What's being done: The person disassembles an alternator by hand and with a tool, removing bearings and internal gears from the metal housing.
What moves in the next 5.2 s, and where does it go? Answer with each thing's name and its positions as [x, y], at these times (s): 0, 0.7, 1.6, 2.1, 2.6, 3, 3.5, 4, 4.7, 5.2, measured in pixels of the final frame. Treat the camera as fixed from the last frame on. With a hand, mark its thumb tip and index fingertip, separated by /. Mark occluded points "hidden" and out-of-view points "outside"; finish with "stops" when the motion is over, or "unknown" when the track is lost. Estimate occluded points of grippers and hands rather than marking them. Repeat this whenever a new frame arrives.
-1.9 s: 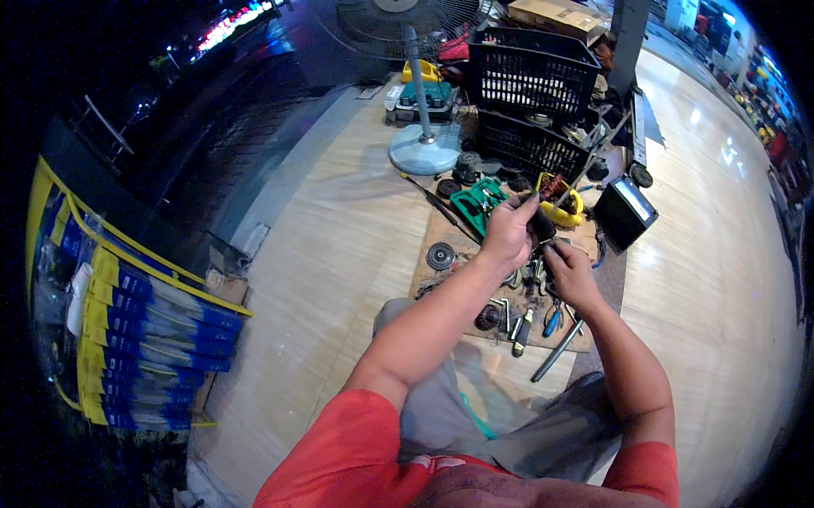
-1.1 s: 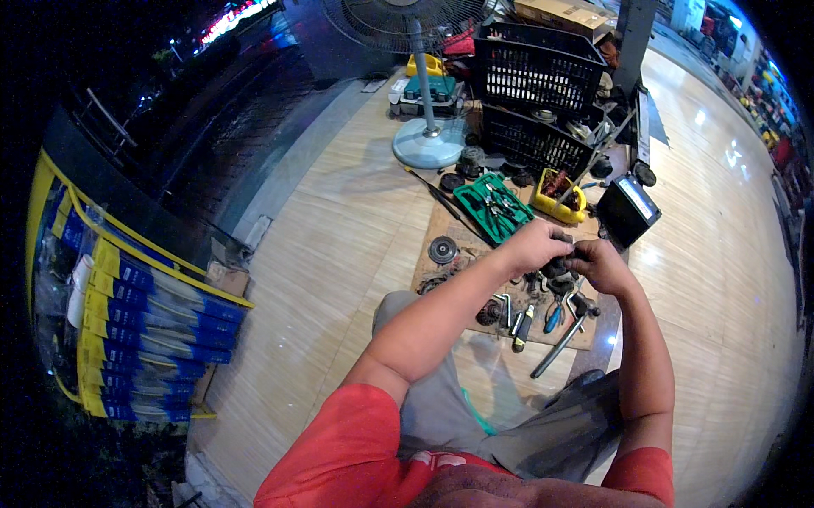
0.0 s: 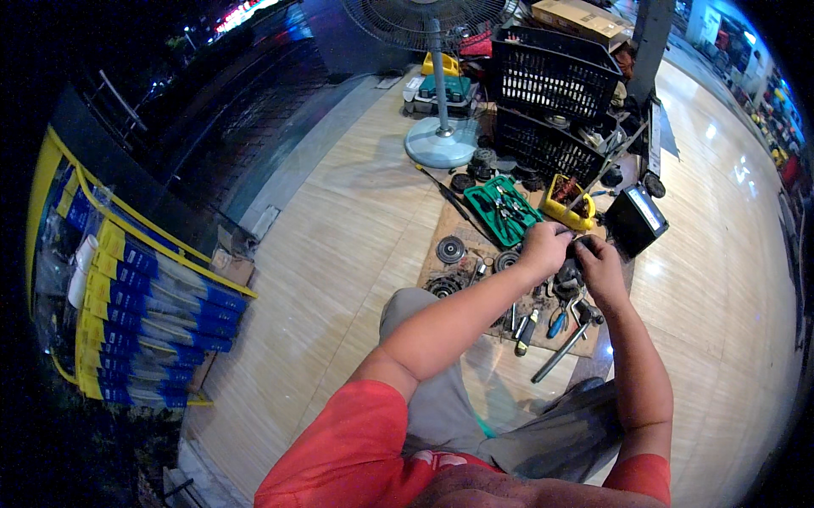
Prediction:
dark metal gear shaft: [574, 244] [578, 235] [572, 232] [574, 242] [575, 269] [579, 268] [577, 253] [578, 245] [575, 236] [575, 235]
left hand: [569, 233]/[569, 234] [577, 223]/[586, 225] [566, 209]/[577, 206] [577, 215]/[585, 212] [586, 254]/[592, 254] [576, 285]/[571, 277] [572, 258]/[566, 257] [572, 239]/[570, 235] [573, 225]/[580, 225] [565, 214]/[572, 213]
right hand: [578, 244]/[577, 249] [579, 241]/[576, 244] [564, 248]/[559, 249] [572, 258]/[568, 257] [582, 275]/[579, 265] [579, 270]/[587, 266] [581, 252]/[584, 255] [580, 248]/[579, 251] [569, 250]/[565, 249] [566, 252]/[561, 254]

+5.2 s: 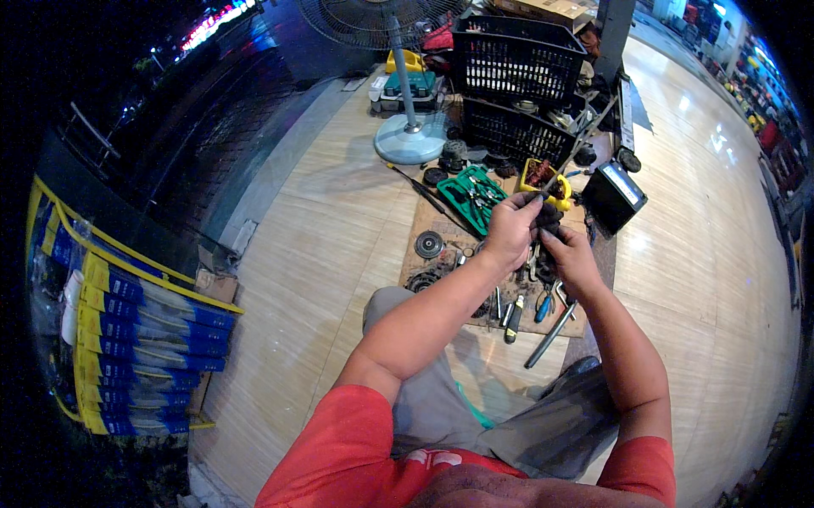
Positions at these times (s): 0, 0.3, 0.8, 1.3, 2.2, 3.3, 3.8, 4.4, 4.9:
dark metal gear shaft: [549, 217] [551, 218] [561, 229] [549, 307] [548, 264] [543, 308] [536, 290] [535, 273] [527, 264]
left hand: [537, 196]/[544, 195] [539, 198]/[547, 196] [547, 215]/[555, 208] [539, 294]/[551, 285] [534, 250]/[543, 239] [533, 317]/[530, 316] [529, 302]/[522, 302] [528, 271]/[531, 266] [519, 256]/[525, 255]
right hand: [542, 235]/[538, 237] [544, 238]/[542, 235] [556, 249]/[554, 242] [538, 327]/[539, 318] [551, 284]/[551, 285] [547, 308]/[552, 305] [542, 292]/[549, 289] [538, 282]/[541, 281] [526, 280]/[528, 281]

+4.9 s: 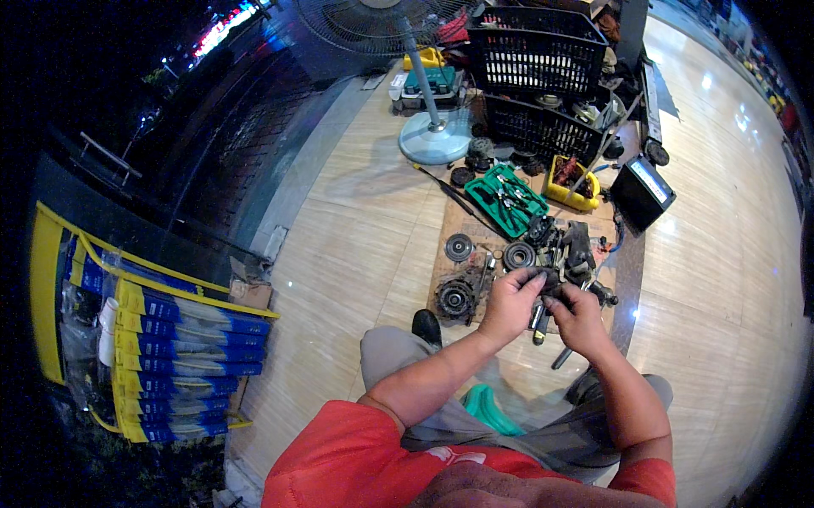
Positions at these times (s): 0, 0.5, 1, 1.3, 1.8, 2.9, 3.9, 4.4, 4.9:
dark metal gear shaft: [551, 284] [538, 280] [542, 283] [551, 281] [569, 272] [574, 299] [567, 293] [564, 283] [563, 279]
left hand: [542, 278]/[549, 276] [525, 265]/[533, 261] [530, 263]/[537, 258] [535, 267]/[542, 261] [554, 256]/[564, 249] [568, 315]/[567, 310] [555, 312]/[550, 312] [556, 279]/[554, 279] [556, 273]/[561, 270]
right hand: [549, 300]/[552, 300] [541, 299]/[541, 301] [547, 306]/[546, 298] [550, 305]/[551, 294] [574, 292]/[570, 287] [579, 310]/[573, 304] [570, 296]/[569, 292] [563, 293]/[561, 296] [556, 298]/[557, 301]

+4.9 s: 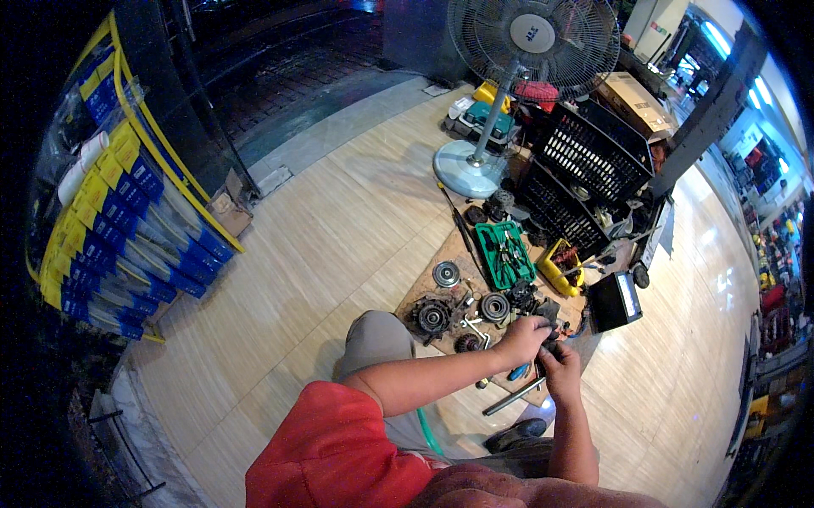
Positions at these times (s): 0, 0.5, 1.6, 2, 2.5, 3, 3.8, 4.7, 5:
dark metal gear shaft: [552, 338] [554, 334] [546, 340] [541, 334] [537, 330] [544, 331] [538, 344] [544, 346] [548, 342]
left hand: [549, 330]/[551, 330] [554, 319]/[562, 317] [545, 320]/[552, 318] [536, 319]/[549, 317] [532, 314]/[541, 313] [540, 320]/[550, 321] [542, 329]/[551, 329] [536, 351]/[532, 346] [542, 339]/[541, 337]
right hand: [541, 350]/[539, 353] [539, 348]/[536, 351] [536, 355]/[538, 344] [532, 352]/[535, 341] [530, 349]/[536, 337] [531, 343]/[536, 333] [532, 364]/[537, 357] [545, 353]/[550, 351] [546, 349]/[548, 349]

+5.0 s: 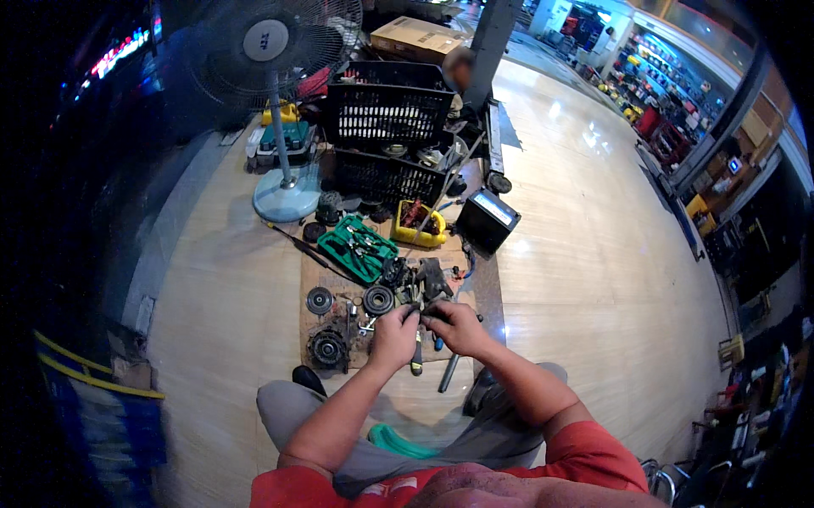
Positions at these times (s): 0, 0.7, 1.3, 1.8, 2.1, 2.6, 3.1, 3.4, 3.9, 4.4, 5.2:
dark metal gear shaft: [424, 312] [419, 312] [414, 312] [412, 314] [414, 316] [426, 317] [430, 318] [432, 317] [415, 313] [412, 311] [436, 338]
left hand: [415, 314]/[415, 311] [412, 309]/[414, 306] [402, 300]/[409, 300] [396, 296]/[403, 296] [402, 300]/[410, 300] [419, 314]/[426, 310] [423, 315]/[430, 312] [424, 317]/[432, 314] [399, 299]/[408, 298] [396, 296]/[404, 295] [434, 347]/[434, 344]
right hand: [426, 320]/[428, 318] [417, 330]/[417, 326] [416, 331]/[416, 324] [415, 332]/[417, 329] [416, 335]/[416, 325] [416, 332]/[416, 323] [416, 334]/[417, 320] [418, 334]/[419, 318] [413, 333]/[410, 324] [411, 333]/[410, 332] [435, 341]/[433, 336]

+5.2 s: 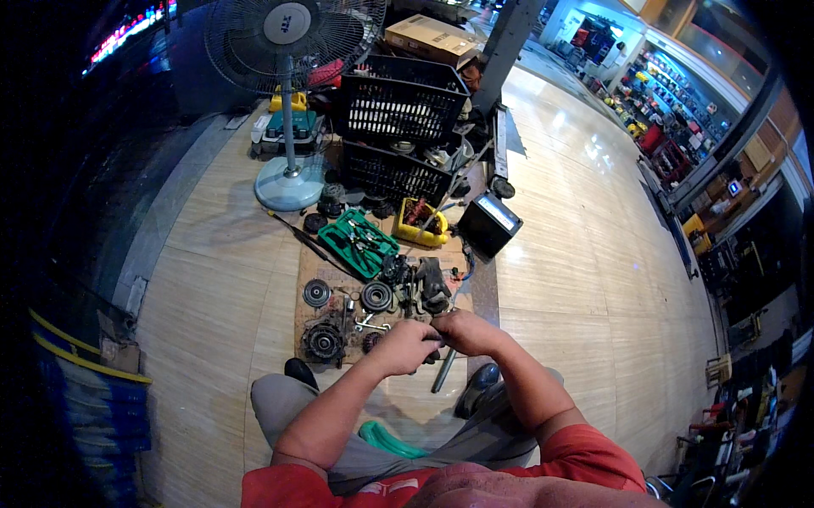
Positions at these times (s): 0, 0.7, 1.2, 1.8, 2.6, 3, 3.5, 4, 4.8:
dark metal gear shaft: [440, 338] [428, 326] [427, 311] [428, 311] [435, 313] [434, 313] [429, 309] [414, 306] [428, 324]
left hand: [439, 346]/[437, 343] [421, 338]/[420, 340] [420, 313]/[421, 310] [418, 306]/[423, 300] [426, 311]/[431, 307] [425, 310]/[431, 307] [419, 305]/[425, 300] [400, 291]/[407, 287] [424, 305]/[431, 303]
right hand: [438, 341]/[436, 336] [431, 327]/[436, 323] [428, 322]/[431, 321] [422, 325]/[425, 324] [425, 325]/[425, 311] [425, 329]/[425, 315] [424, 325]/[424, 314] [422, 323]/[422, 318] [433, 338]/[428, 332]

